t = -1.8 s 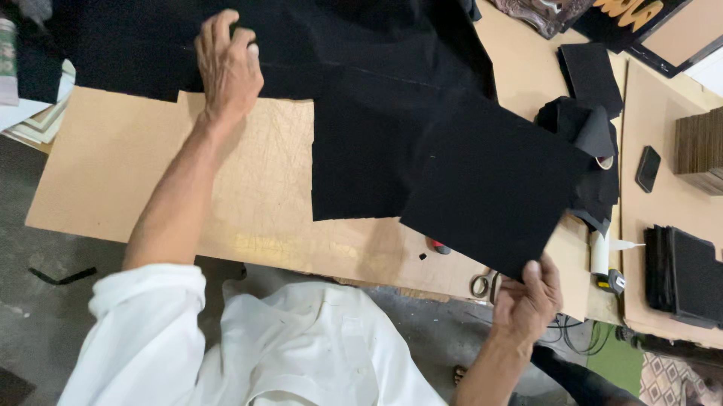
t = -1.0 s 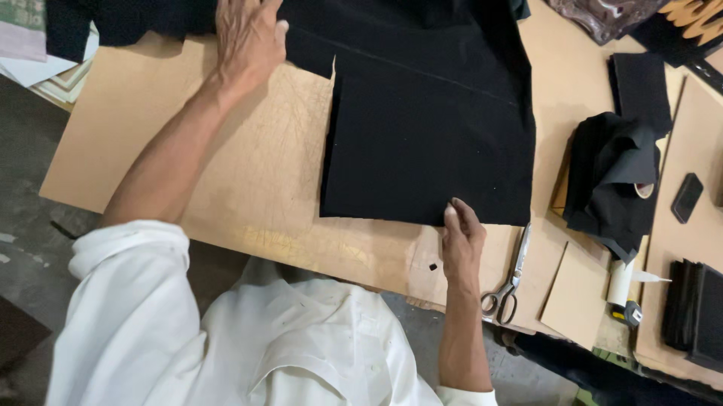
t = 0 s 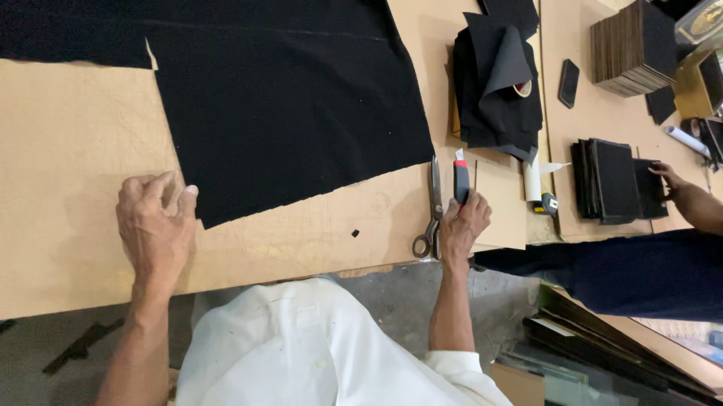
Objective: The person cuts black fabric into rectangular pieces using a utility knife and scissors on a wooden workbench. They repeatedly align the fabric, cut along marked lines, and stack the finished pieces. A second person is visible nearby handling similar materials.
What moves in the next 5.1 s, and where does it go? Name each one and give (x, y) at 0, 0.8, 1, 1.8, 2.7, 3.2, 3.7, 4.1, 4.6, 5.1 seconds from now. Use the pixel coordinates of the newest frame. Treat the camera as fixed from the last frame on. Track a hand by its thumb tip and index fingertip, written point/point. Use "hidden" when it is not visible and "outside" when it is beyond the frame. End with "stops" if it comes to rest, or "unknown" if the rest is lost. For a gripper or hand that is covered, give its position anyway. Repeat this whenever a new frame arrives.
red and grey utility knife: (461, 180) (455, 180) (455, 180) (455, 180) (455, 180) (455, 180) (455, 180) (457, 173) (322, 89) (210, 59)
left hand: (194, 192)/(173, 180) (196, 193)/(194, 176) (197, 192)/(201, 177) (202, 191)/(204, 178) (159, 217)/(152, 204) (213, 225)/(199, 204) (212, 228)/(199, 209) (179, 190)/(167, 169) (193, 89)/(167, 26) (203, 98)/(180, 46)
right hand: (452, 202)/(469, 188) (314, 145)/(322, 127) (320, 144)/(326, 126) (318, 146)/(326, 128) (443, 182)/(454, 172) (340, 196)/(338, 175) (345, 198)/(349, 178) (458, 192)/(469, 176) (337, 108)/(331, 87) (235, 70)/(203, 46)

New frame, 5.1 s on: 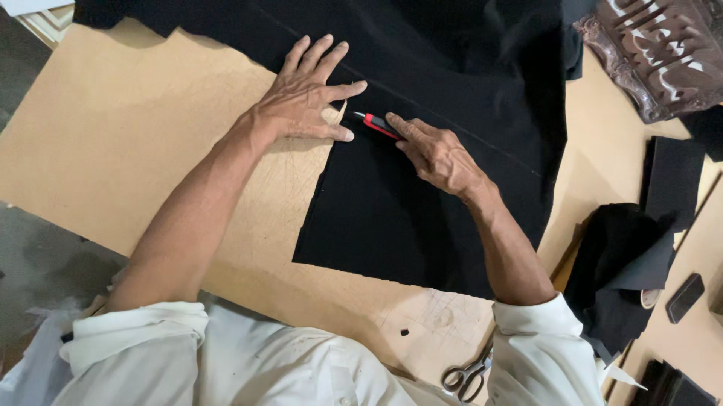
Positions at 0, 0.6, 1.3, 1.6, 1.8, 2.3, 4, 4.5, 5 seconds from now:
red and grey utility knife: (386, 127) (379, 124) (399, 134) (429, 150) (451, 160) (480, 179) (441, 217) (413, 285) (460, 335)
left hand: (354, 141)/(365, 90) (351, 146)/(364, 91) (345, 146)/(360, 90) (342, 147)/(357, 90) (338, 145)/(351, 89) (327, 145)/(340, 89) (406, 187)/(473, 161) unknown
right hand: (398, 143)/(387, 112) (395, 140)/(385, 110) (417, 149)/(405, 121) (450, 163)/(439, 137) (477, 175)/(461, 149) (504, 195)/(491, 167) (432, 238)/(453, 220) (401, 313)/(427, 292) (442, 355)/(468, 339)

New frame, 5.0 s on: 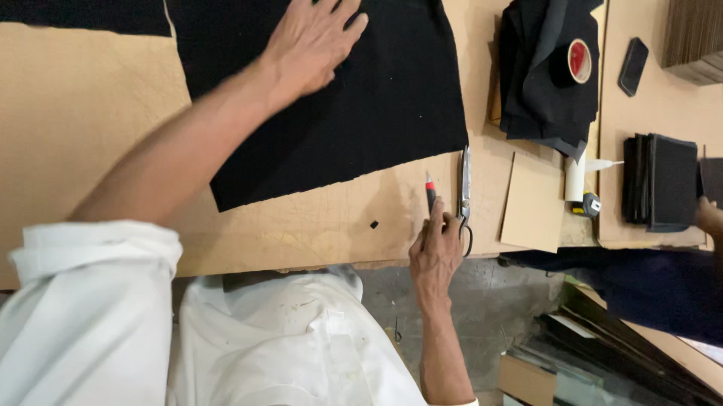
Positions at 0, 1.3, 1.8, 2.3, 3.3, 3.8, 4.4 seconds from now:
stiff black rectangular template board: (276, 109) (236, 149) (239, 147) (294, 119) (322, 132) stops
limp black fabric rectangle: hidden (235, 161) (225, 162) (186, 185) outside (617, 53) (584, 49)
tape roll with red core: (576, 62) (576, 62) (576, 62) (576, 62) (576, 62) (595, 82) (622, 111)
left hand: (338, 69)/outside (157, 174)/(181, 163) (138, 169)/(168, 155) (151, 186)/(113, 123) outside (605, 47)/outside (558, 63)/outside
right hand: (425, 226)/(439, 198) (318, 181)/(317, 154) (325, 192)/(328, 159) (358, 190)/(366, 160) (504, 98)/(523, 69) (560, 99)/(569, 83) (603, 145)/(615, 124)

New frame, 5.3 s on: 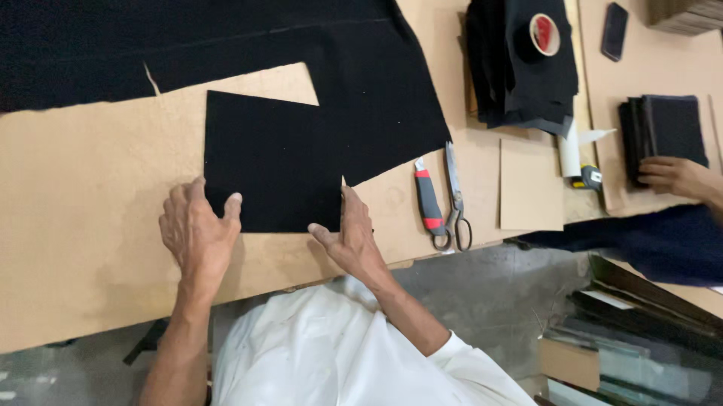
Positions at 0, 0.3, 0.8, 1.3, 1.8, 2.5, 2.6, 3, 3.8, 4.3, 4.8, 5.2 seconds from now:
stiff black rectangular template board: (273, 167) (277, 171) (432, 198) (514, 262) (548, 269) (498, 167) (470, 160) (317, 157) (308, 157) (309, 164) stops
large black fabric sheet: (198, 36) (198, 36) (161, 6) (223, 21) outside (195, 55) (189, 53) (259, 117) (259, 117) (259, 117) (259, 117) (167, 27)
left hand: (234, 198)/(198, 179) (232, 187)/(200, 171) (130, 84)/(99, 52) (204, 60)/(160, 2) (140, 63)/outside (268, 233)/(264, 229) (274, 245)/(270, 224) (250, 232)/(242, 215) (248, 213)/(244, 196) (248, 218)/(247, 203) (225, 199)/(218, 184) (286, 220)/(279, 194)
right hand: (318, 228)/(348, 190) (334, 191)/(347, 173) (473, 244)/(480, 222) (531, 331)/(546, 314) (557, 330)/(571, 310) (530, 229)/(541, 210) (507, 218)/(516, 198) (387, 182)/(405, 163) (376, 193)/(382, 172) (376, 196)/(380, 176) (394, 165)/(400, 150) (339, 61)/(353, 52)

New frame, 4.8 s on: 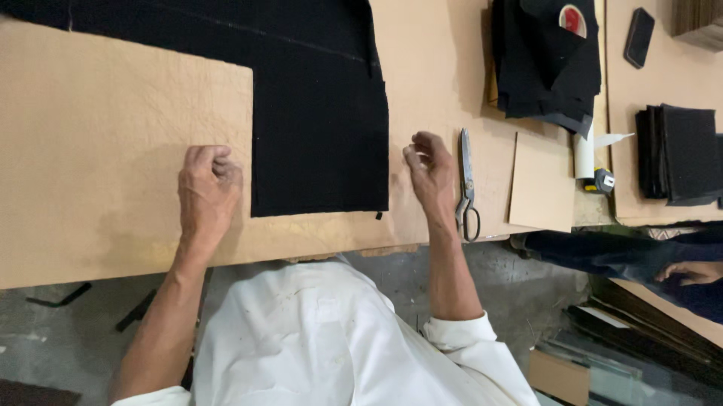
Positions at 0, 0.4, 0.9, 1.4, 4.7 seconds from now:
large black fabric sheet: (232, 25) outside outside outside outside
red and grey utility knife: (437, 177) (437, 177) (437, 177) (437, 177) (402, 106)
left hand: (235, 166)/(229, 150) (294, 195)/(289, 167) (292, 201)/(286, 171) (292, 203)/(286, 172) (233, 88)/(208, 49)
right hand: (408, 149)/(416, 134) (362, 37)/(377, 30) (371, 35)/outside (382, 49)/(400, 17) (407, 124)/(406, 103)

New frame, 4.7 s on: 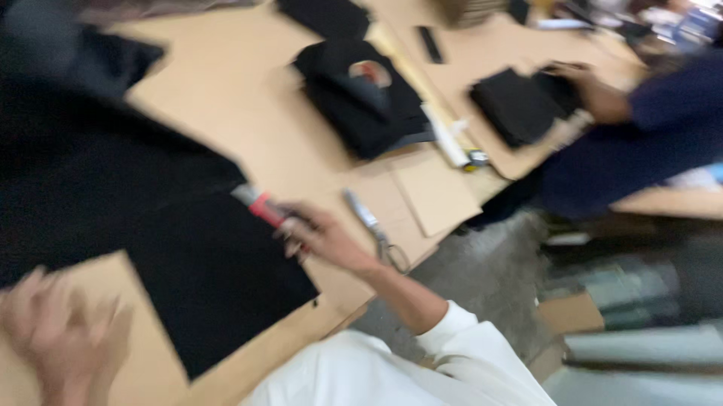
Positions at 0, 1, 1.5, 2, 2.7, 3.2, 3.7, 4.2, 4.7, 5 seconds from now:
stiff black rectangular template board: (220, 280) (220, 280) (235, 280) (232, 281) (229, 284) stops
red and grey utility knife: (275, 214) (244, 216) (324, 271) (315, 279) (317, 274) (319, 274) (318, 276) (323, 272) (194, 230) (159, 238)
left hand: (118, 286)/(72, 271) (122, 375)/(99, 365) (192, 386)/(185, 371) (199, 386)/(186, 371) (195, 386)/(183, 373) (194, 393)/(185, 377) (209, 387)/(188, 379) (209, 387)/(189, 377) (157, 281)/(103, 229) (163, 280)/(104, 230)
right hand: (288, 225)/(280, 207) (253, 236)/(249, 214) (328, 285)/(329, 271) (316, 291)/(316, 276) (317, 286)/(319, 275) (318, 287)/(320, 276) (319, 290)/(320, 277) (323, 285)/(324, 274) (224, 234)/(193, 217) (186, 231)/(148, 226)

